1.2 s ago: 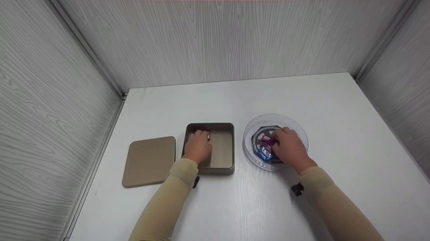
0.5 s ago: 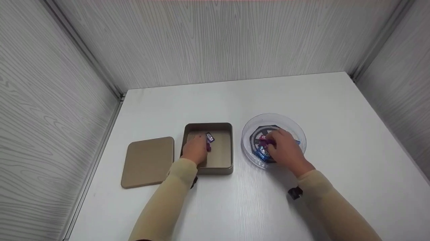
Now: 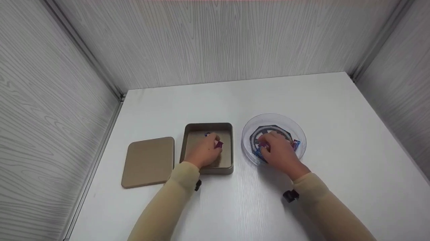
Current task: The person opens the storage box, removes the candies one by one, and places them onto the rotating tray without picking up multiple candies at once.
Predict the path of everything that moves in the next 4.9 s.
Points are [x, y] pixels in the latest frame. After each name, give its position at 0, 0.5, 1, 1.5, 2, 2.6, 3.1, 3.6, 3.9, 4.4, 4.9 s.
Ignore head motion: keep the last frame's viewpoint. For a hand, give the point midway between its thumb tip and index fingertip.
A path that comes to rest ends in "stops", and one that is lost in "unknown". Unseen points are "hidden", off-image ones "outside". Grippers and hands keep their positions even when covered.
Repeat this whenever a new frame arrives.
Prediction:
purple wrapped candy: [218, 144] [233, 145] [240, 151] [250, 149] [262, 142] [270, 131] stops
small dark blue candy with white label: [208, 135] [208, 135] [208, 135] [208, 135] [208, 135] [208, 135] [214, 140] [219, 145] [222, 148] [242, 155] [247, 151]
left hand: [218, 141] [233, 140] [242, 144] [238, 144] [226, 138] [212, 137] [210, 142] [213, 147] [219, 142] [236, 147] [244, 147]
right hand: [258, 142] [242, 146] [237, 151] [246, 146] [261, 139] [263, 140] [263, 140] [258, 144] [250, 147] [239, 155] [248, 148]

